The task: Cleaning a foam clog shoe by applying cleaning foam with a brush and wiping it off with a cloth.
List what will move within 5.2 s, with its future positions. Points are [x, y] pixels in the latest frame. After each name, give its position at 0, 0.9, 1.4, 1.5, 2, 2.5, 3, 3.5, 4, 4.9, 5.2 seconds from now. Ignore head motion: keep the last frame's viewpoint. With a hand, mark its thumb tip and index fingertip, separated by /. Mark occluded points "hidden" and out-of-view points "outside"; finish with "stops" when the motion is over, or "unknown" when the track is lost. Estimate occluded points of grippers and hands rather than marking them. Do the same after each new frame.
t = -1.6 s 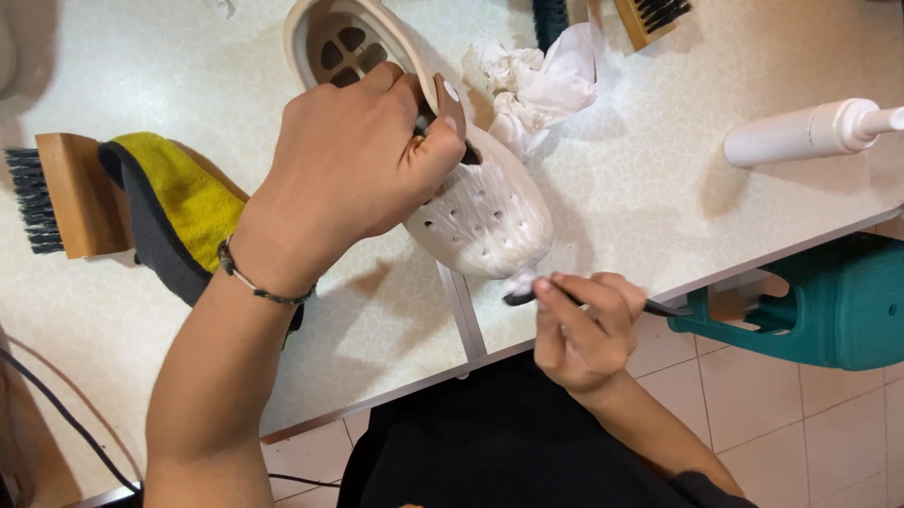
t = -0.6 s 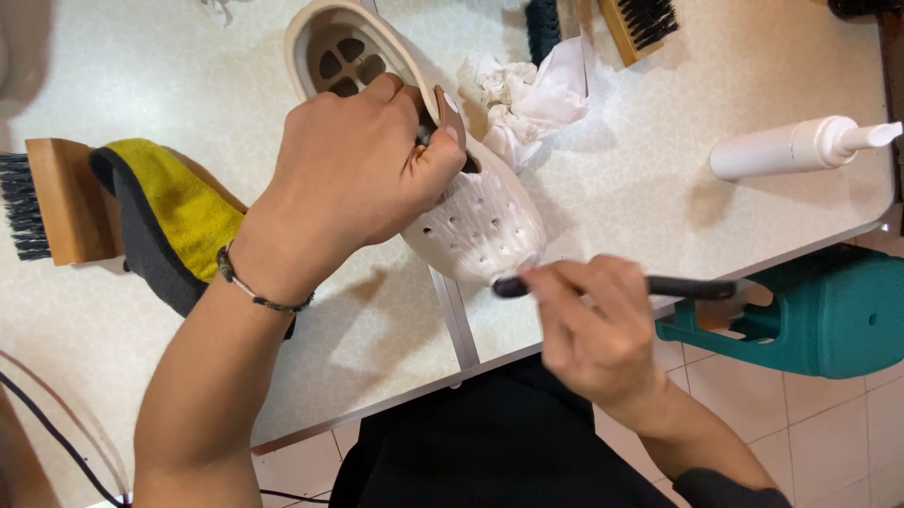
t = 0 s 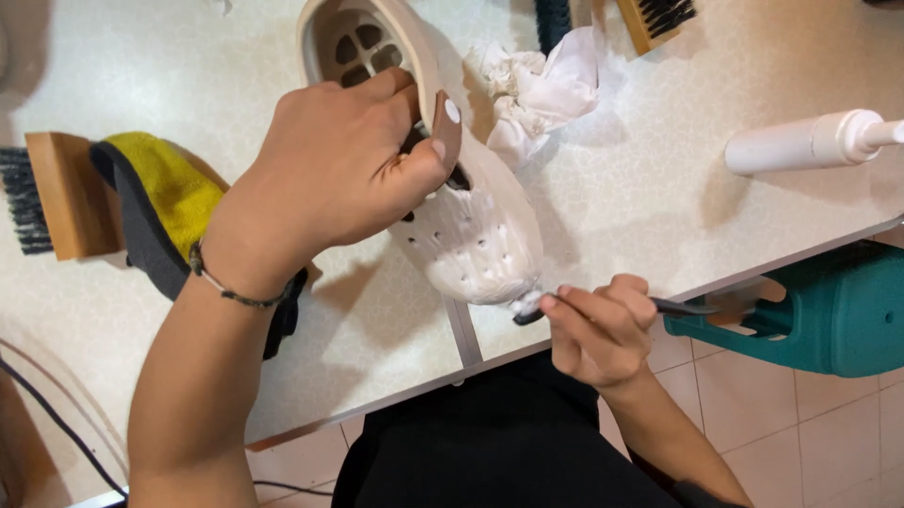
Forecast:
beige foam clog with brown strap: [438, 158] [438, 174] [439, 172] [437, 167] [432, 173] [422, 176] [426, 172] [399, 187] [420, 177] stops
black toothbrush: [616, 303] [608, 307] [609, 321] [634, 275] [602, 285] [592, 205] [594, 202] [533, 170] [612, 187] [599, 197] [581, 215]
left hand: [445, 126]/[389, 169] [437, 170]/[390, 171] [452, 168]/[395, 169] [448, 169]/[391, 171] [432, 172]/[383, 169] [419, 183]/[397, 173] [426, 184]/[392, 175] [377, 182]/[348, 179] [422, 178]/[388, 181] stops
right hand: [563, 299]/[556, 292] [534, 314]/[518, 312] [541, 321]/[522, 311] [547, 317]/[530, 312] [551, 301]/[541, 303] [525, 264]/[511, 270] [501, 250]/[483, 257] [470, 219]/[459, 216] [525, 241]/[516, 234] [526, 235]/[513, 229] [532, 237]/[519, 234]

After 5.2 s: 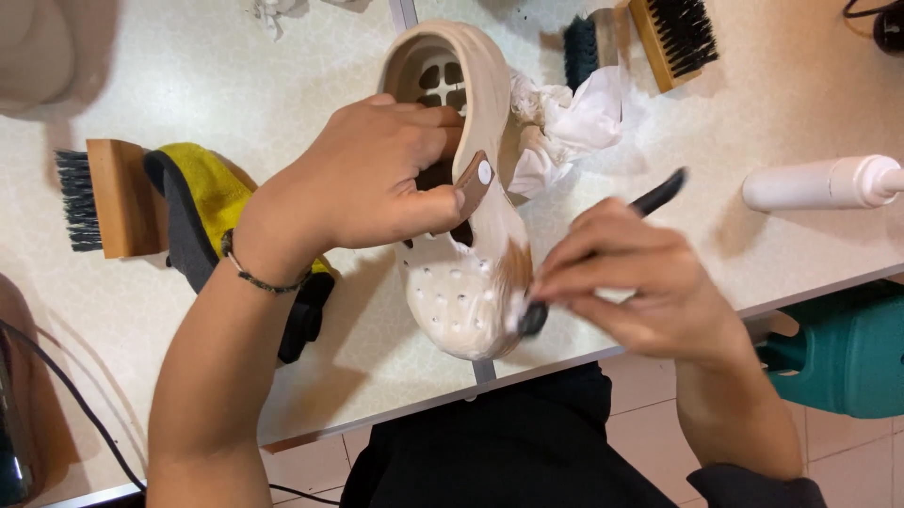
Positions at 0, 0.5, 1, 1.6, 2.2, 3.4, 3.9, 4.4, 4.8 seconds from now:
beige foam clog with brown strap: [460, 192] [462, 196] [461, 191] [449, 199] [441, 189] [459, 180] [461, 184] stops
black toothbrush: [607, 237] [616, 236] [616, 172] [581, 219] [590, 175] [562, 345] [596, 380] [621, 350] [665, 339]
left hand: [464, 196]/[419, 192] [460, 196]/[421, 192] [463, 190]/[420, 192] [416, 201]/[402, 188] [402, 198]/[401, 184] [503, 177]/[444, 196] [506, 161]/[446, 191] [492, 157]/[439, 181] [486, 152]/[435, 173]
right hand: [558, 255]/[545, 251] [539, 268]/[526, 261] [534, 202]/[532, 191] [528, 268]/[513, 259] [528, 209]/[519, 196] [484, 334]/[461, 307] [544, 353]/[494, 359] [546, 337]/[548, 334] [572, 314]/[580, 311]

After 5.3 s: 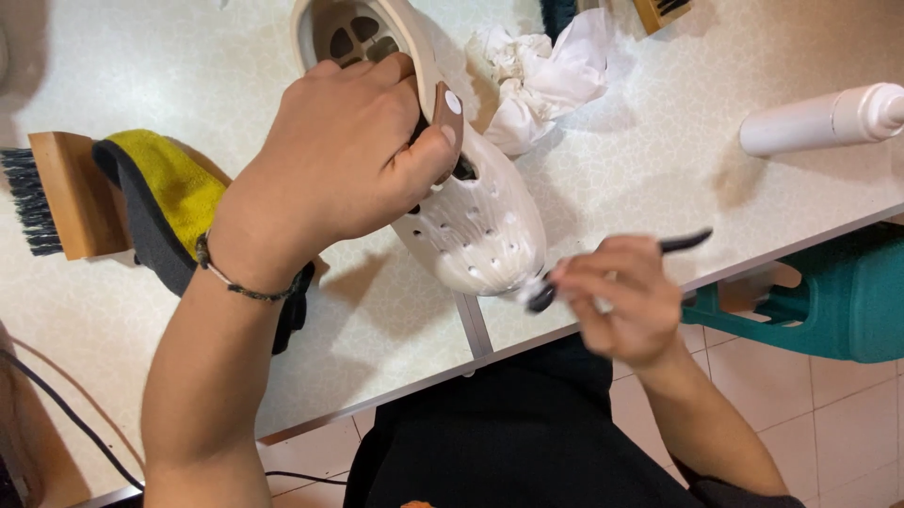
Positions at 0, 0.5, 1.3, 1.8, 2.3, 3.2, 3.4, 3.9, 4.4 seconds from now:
beige foam clog with brown strap: [438, 148] [440, 158] [430, 156] [423, 158] [431, 162] [446, 156] [444, 150] stops
black toothbrush: [621, 260] [593, 293] [597, 270] [611, 267] [635, 253] [614, 325] [665, 209] [632, 276] [653, 316]
left hand: [448, 115]/[397, 150] [427, 158]/[384, 165] [419, 147]/[400, 162] [377, 141]/[376, 150] [381, 135]/[395, 125] [417, 123]/[414, 127] [422, 126]/[411, 132] [418, 123]/[411, 131] [406, 125]/[399, 130]
right hand: [556, 283]/[554, 280] [524, 335]/[517, 327] [545, 297]/[540, 301] [547, 295]/[543, 295] [560, 279]/[561, 272] [513, 327]/[514, 320] [543, 241]/[546, 237] [559, 288]/[559, 293] [571, 319]/[575, 321]

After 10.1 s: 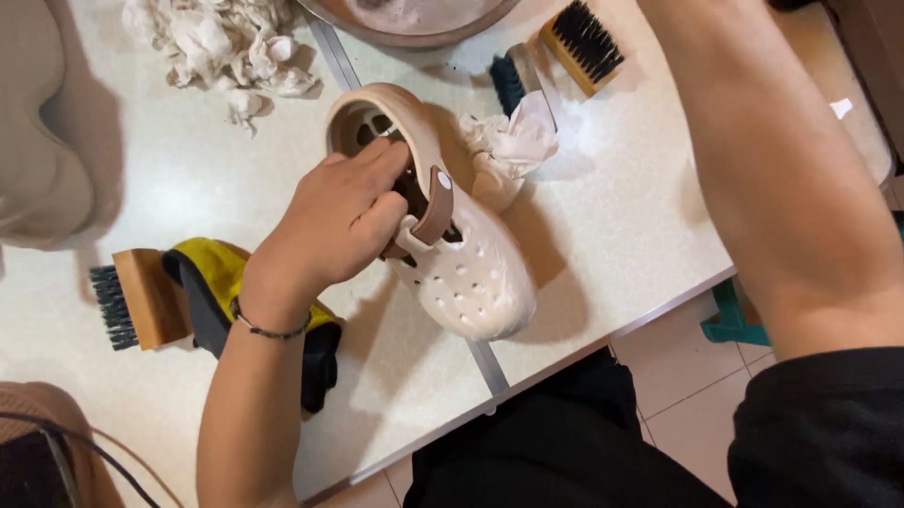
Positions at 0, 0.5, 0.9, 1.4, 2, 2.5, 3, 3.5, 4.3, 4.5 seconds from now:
beige foam clog with brown strap: [435, 214] [432, 226] [430, 222] [429, 220] [425, 221] [407, 228] [410, 228] stops
crumpled white wiping tissue: [517, 145] [517, 145] [517, 145] [514, 177] [558, 194] [550, 171] [506, 158] [450, 220] [575, 249] [574, 244]
left hand: [392, 220]/[396, 216] [388, 213]/[383, 218] [385, 212]/[385, 216] [387, 212]/[388, 213] [385, 211]/[386, 213] [346, 237]/[395, 198] [352, 235]/[389, 210] [355, 233]/[395, 201] [356, 234]/[393, 214] [355, 233]/[392, 213]

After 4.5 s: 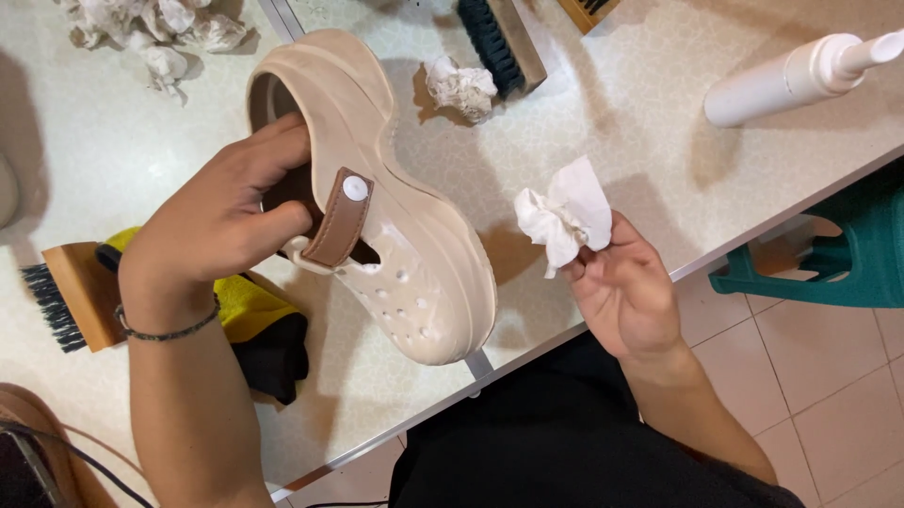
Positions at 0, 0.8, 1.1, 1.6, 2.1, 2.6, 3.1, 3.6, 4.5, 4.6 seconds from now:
crumpled white wiping tissue: [564, 214] [360, 201] [426, 276] [555, 245] [545, 207] [409, 155] [434, 177] [517, 263] [439, 170] [417, 163]
left hand: [299, 209]/[345, 181] [307, 212]/[360, 167] [334, 198]/[355, 179] [330, 196]/[358, 179] [324, 198]/[364, 171] [324, 202]/[342, 188] [329, 201]/[357, 182] [333, 204]/[364, 187] [308, 213]/[364, 163] [308, 212]/[366, 165]
right hand: [583, 264]/[578, 211] [401, 186]/[392, 206] [469, 263]/[470, 277] [570, 263]/[572, 220] [556, 227]/[549, 196] [401, 145]/[403, 137] [452, 167]/[402, 153] [514, 259]/[476, 254] [451, 163]/[466, 135] [423, 157]/[420, 120]

